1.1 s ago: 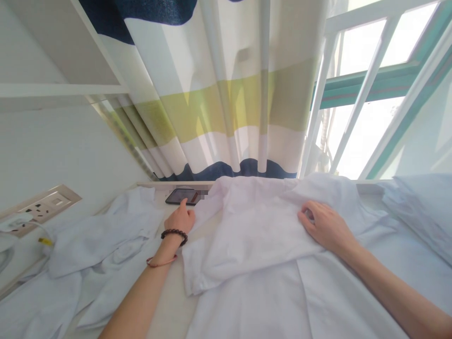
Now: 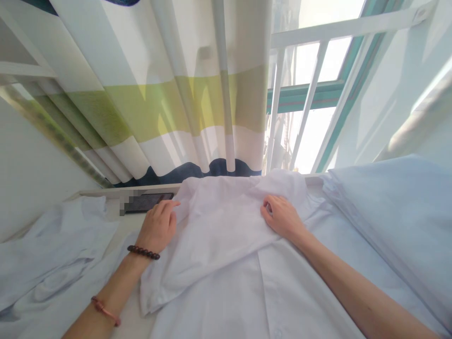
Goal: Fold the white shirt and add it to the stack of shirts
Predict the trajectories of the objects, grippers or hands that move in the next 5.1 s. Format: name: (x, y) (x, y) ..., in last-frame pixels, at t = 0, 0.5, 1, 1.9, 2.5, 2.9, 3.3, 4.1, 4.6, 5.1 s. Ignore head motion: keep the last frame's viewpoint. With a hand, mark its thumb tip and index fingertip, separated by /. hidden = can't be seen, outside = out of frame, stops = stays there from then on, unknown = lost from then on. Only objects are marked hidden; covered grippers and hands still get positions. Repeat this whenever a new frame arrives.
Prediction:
white long-sleeved shirt: (240, 254) (248, 252) (257, 248) (261, 249) (247, 257) (254, 262) (249, 262) (253, 253) (252, 244) (254, 238)
left hand: (174, 211)/(180, 204) (215, 232)/(218, 213) (278, 194)/(281, 186) (260, 242)/(265, 221) unknown
right hand: (265, 207)/(265, 209) (265, 206)/(265, 208) (296, 211)/(302, 195) (302, 212)/(313, 200) (307, 219)/(289, 213) (307, 225)/(296, 218) (267, 208)/(271, 194) (269, 189)/(275, 175) (267, 177)/(273, 178) (268, 171)/(273, 179)

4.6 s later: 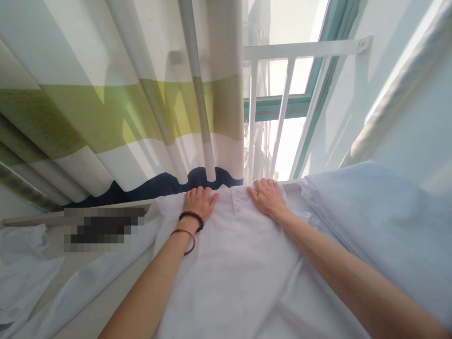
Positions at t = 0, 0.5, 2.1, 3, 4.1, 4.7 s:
white long-sleeved shirt: (237, 266) (239, 258) (238, 285) (239, 283) (232, 306) (234, 291)
left hand: (217, 194)/(210, 193) (215, 186)/(208, 193) (208, 263)/(209, 233) (205, 280)/(209, 244) outside/(191, 336) outside/(232, 301)
right hand: (249, 188)/(256, 188) (250, 181)/(255, 188) (302, 222)/(292, 211) (290, 234)/(291, 217) (264, 215)/(264, 201) (248, 218)/(250, 203)

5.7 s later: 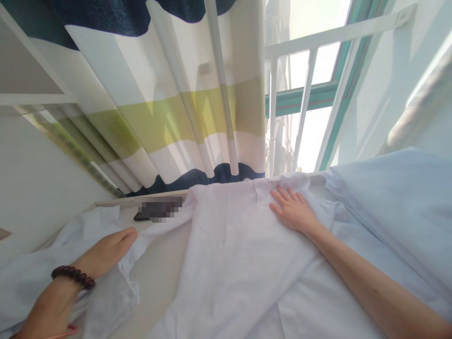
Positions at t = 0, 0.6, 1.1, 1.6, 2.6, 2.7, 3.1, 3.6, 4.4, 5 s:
white long-sleeved shirt: (251, 262) (251, 266) (255, 265) (261, 260) (256, 264) (256, 263) (258, 263) (257, 265) (256, 262) (255, 261)
left hand: (135, 234)/(132, 244) (176, 237)/(163, 253) (146, 187)/(141, 193) (242, 221)/(242, 217) (202, 219)/(198, 222) (195, 222)/(190, 224) (200, 221)/(198, 217) (202, 213)/(202, 214) (198, 199)/(201, 199) (202, 201)/(200, 192)

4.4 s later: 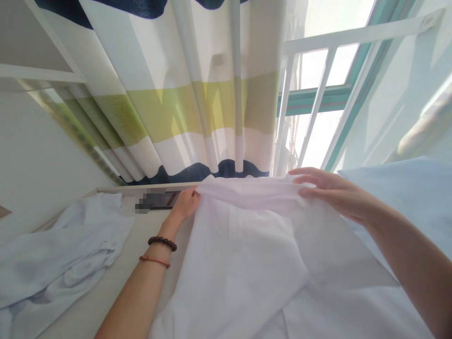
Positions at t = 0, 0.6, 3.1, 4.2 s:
left hand: (203, 192)/(206, 193) (207, 194)/(204, 185) (153, 194)/(150, 200) (107, 188)/(108, 190)
right hand: (299, 193)/(288, 179) (296, 204)/(283, 202) (265, 220)/(260, 224) (255, 240)/(248, 217)

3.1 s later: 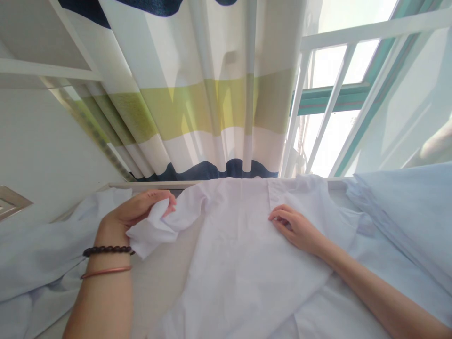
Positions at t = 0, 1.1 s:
left hand: (164, 190)/(161, 196) (120, 182)/(121, 184)
right hand: (275, 221)/(271, 225) (265, 241)/(257, 217)

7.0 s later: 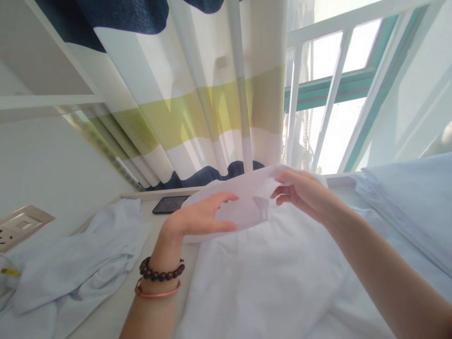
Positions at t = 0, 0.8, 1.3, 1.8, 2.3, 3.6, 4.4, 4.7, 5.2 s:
white long-sleeved shirt: (268, 262) (275, 260) (268, 263) (268, 266) (267, 266) (269, 245) (275, 248) stops
left hand: (237, 224)/(241, 200) (186, 196)/(182, 186) (207, 213)/(201, 202) (193, 226)/(200, 213) (195, 204)/(198, 203) (228, 183)/(227, 187) (235, 184)/(238, 190) (243, 194)/(245, 189) (247, 192)/(248, 187)
right hand: (273, 181)/(268, 179) (375, 137)/(386, 130) (363, 143)/(361, 145) (380, 214)/(383, 214) (303, 203)/(306, 194) (294, 179)/(289, 178) (304, 197)/(302, 193) (291, 174)/(288, 176) (284, 179)/(282, 181)

